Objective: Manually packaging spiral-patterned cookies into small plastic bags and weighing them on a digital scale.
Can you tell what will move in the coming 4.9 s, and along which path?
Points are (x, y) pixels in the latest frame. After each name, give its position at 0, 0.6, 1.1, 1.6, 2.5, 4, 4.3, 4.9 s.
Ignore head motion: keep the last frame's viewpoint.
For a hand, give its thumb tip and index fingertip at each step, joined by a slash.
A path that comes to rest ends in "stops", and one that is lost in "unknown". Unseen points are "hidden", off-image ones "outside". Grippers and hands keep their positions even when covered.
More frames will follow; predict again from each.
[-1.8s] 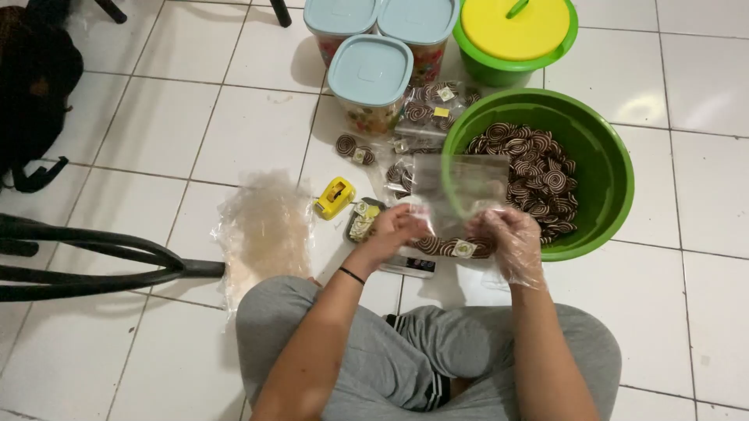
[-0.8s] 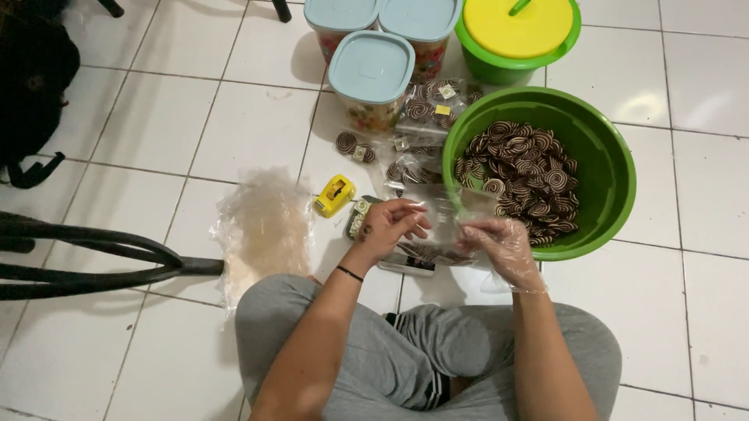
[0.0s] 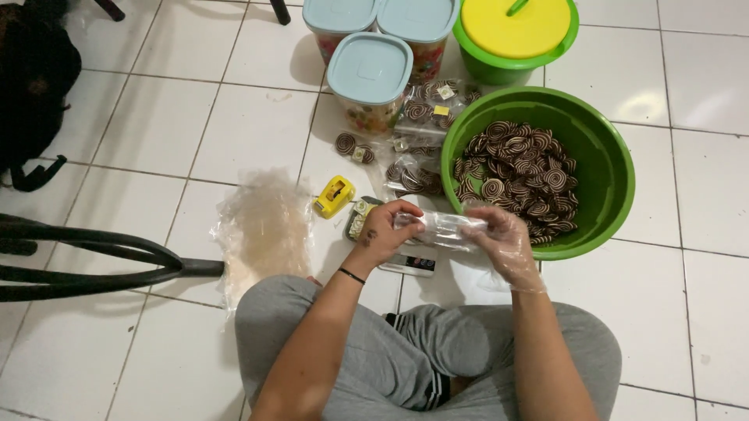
clear bag of spiral cookies: (442, 234) (442, 237) (444, 238) (439, 244) (451, 235) (436, 256) (442, 232) (435, 238)
left hand: (425, 229)/(424, 214) (419, 224)/(418, 220) (425, 230)/(423, 211) (429, 244)/(433, 241) (426, 227)/(430, 218) (429, 236)/(432, 236) (417, 217)/(423, 212) (406, 209)/(415, 202)
right hand: (458, 230)/(462, 212) (462, 234)/(465, 216) (469, 229)/(470, 223) (445, 252)/(442, 248) (485, 221)/(486, 217) (448, 247)/(448, 242) (469, 225)/(473, 221) (476, 225)/(476, 215)

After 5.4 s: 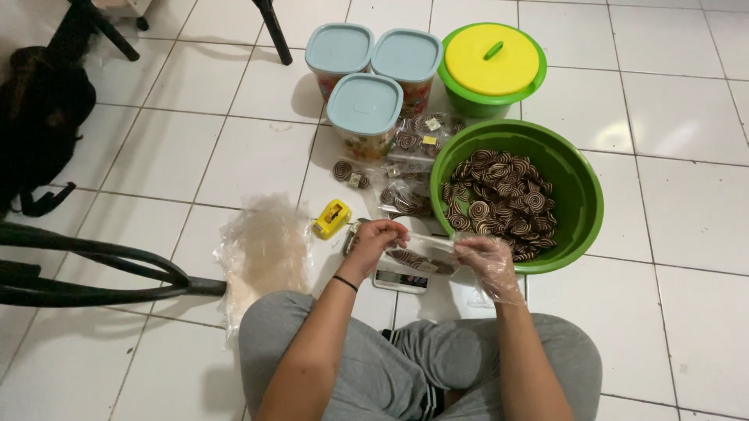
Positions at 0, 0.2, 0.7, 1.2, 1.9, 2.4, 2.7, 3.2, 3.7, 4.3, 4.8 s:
clear bag of spiral cookies: (426, 254) (427, 251) (425, 251) (428, 259) (426, 253) (427, 251) (427, 259) (426, 251) (425, 275) (431, 259) (429, 261)
left hand: (396, 232)/(405, 230) (406, 238)/(408, 231) (411, 240)/(410, 231) (413, 249)/(414, 245) (401, 234)/(412, 227) (412, 239)/(412, 223) (406, 234)/(409, 230) (402, 238)/(407, 228) (420, 265)/(424, 261) (406, 238)/(413, 230) (407, 248)/(410, 234)
right hand: (455, 250)/(460, 240) (451, 251)/(457, 236) (441, 253)/(448, 240) (446, 252)/(449, 245) (461, 251)/(456, 243) (449, 252)/(450, 240) (450, 247)/(453, 243) (456, 250)/(453, 244) (433, 273)/(429, 263) (454, 252)/(455, 244) (452, 257)/(452, 241)

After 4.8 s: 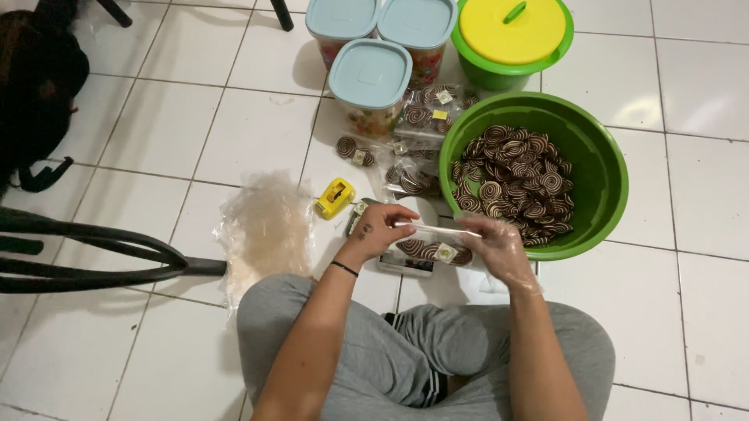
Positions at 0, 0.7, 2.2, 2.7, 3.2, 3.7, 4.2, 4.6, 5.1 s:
clear bag of spiral cookies: (437, 246) (404, 267) (340, 188) (337, 185) (336, 186) (338, 186) (350, 178) (371, 221) (429, 248)
yellow tape dispenser: (335, 198) (335, 198) (327, 210) (326, 211) (327, 211) (330, 212) (334, 206) stops
left hand: (413, 233)/(417, 217) (343, 221)/(344, 218) (322, 209)/(324, 211) (322, 205)/(322, 212) (315, 225)/(316, 227) (310, 219)/(313, 220) (309, 203)/(310, 204) (355, 218)/(356, 168) (410, 230)/(411, 200)
right hand: (460, 243)/(460, 226) (413, 273)/(412, 264) (329, 207)/(336, 203) (327, 207)/(334, 204) (328, 209)/(337, 201) (329, 209)/(341, 204) (353, 187)/(349, 187) (385, 223)/(380, 209) (446, 244)/(446, 241)

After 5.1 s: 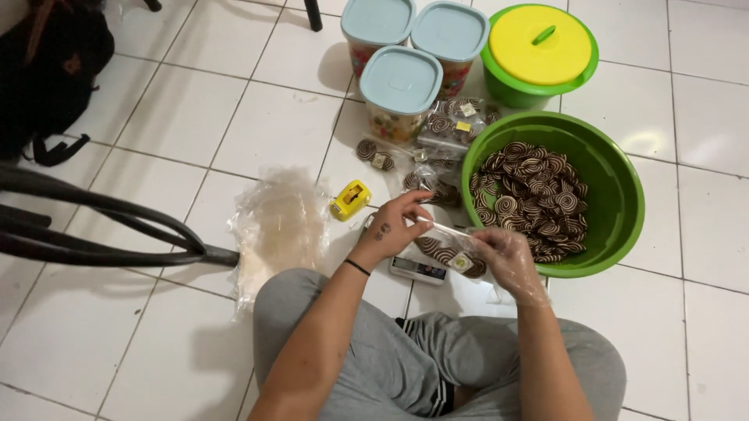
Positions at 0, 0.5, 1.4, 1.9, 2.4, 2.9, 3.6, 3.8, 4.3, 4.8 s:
clear bag of spiral cookies: (448, 248) (460, 232) (455, 238) (456, 250) (453, 248) (450, 244) (449, 244) (447, 246) (447, 254) (446, 256)
left hand: (431, 228)/(434, 199) (446, 229)/(448, 205) (448, 227)/(430, 195) (450, 236)/(445, 229) (446, 231)/(445, 229) (442, 228)/(443, 227) (441, 231)/(443, 229) (442, 233)/(444, 231) (447, 241)/(449, 240) (445, 243)/(447, 243)
right hand: (464, 245)/(465, 242) (469, 229)/(470, 227) (458, 237)/(456, 229) (472, 240)/(468, 240) (466, 241)/(470, 238) (463, 241)/(470, 239) (464, 243)/(468, 237) (458, 242)/(456, 233) (457, 251)/(455, 252) (453, 253)/(452, 251)

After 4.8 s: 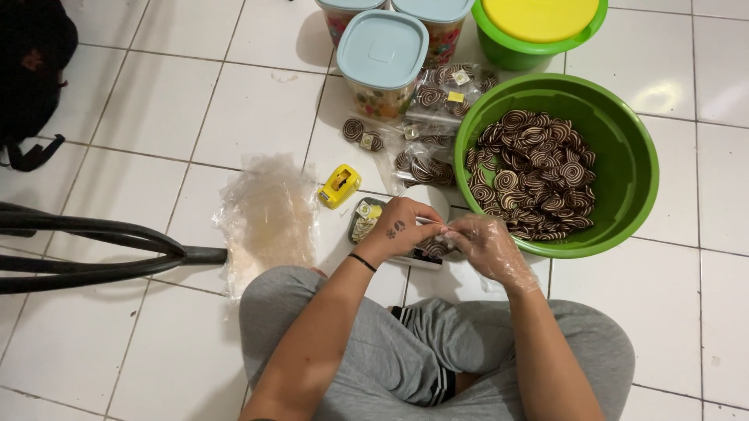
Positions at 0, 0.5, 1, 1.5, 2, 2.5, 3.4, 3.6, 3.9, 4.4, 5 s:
clear bag of spiral cookies: (440, 243) (447, 240) (440, 251) (439, 248) (430, 254) (421, 237) (422, 237) (420, 243) (414, 224) (391, 155) (392, 141)
left hand: (438, 229)/(441, 229) (429, 214)/(434, 217) (434, 238)/(436, 241) (427, 230)/(431, 233) (425, 236)/(429, 241) (398, 212)/(398, 213) (414, 224)/(420, 235) (409, 230)/(412, 238) (405, 204)/(406, 199) (372, 142)/(370, 142) (369, 126)/(369, 130)
right hand: (448, 239)/(447, 237) (462, 234)/(459, 233) (450, 245)/(448, 244) (475, 240)/(473, 241) (430, 251)/(430, 236) (437, 233)/(437, 230) (422, 229)/(430, 200) (430, 235)/(432, 226) (436, 218)/(439, 212) (439, 209)/(453, 191) (434, 212)/(443, 195)

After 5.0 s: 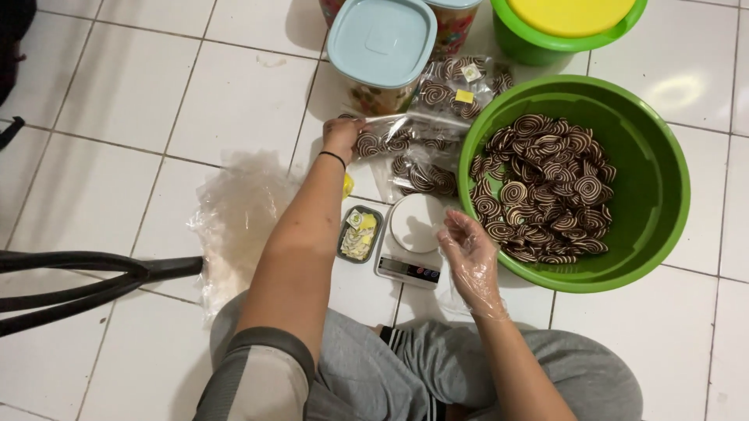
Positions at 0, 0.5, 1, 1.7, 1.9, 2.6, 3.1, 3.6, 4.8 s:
clear bag of spiral cookies: (392, 137) (386, 154) stops
empty clear plastic bag: hidden hidden hidden hidden (249, 243) (347, 225) (406, 249) (408, 250) (433, 275)
left hand: (368, 121)/(368, 125) (340, 120)/(320, 119) (279, 180)/(287, 172) (226, 268)/(226, 254) (228, 281)/(223, 264) (302, 204)/(296, 191) (334, 202)/(334, 197) (391, 208)/(384, 226) (427, 233)/(395, 218)
right hand: (435, 234)/(446, 213) (435, 237)/(446, 215) (419, 256)/(423, 237) (254, 283)/(238, 244) (265, 276)/(256, 255) (358, 240)/(356, 234) (421, 268)/(420, 256) (426, 270)/(422, 263) (463, 286)/(472, 289)

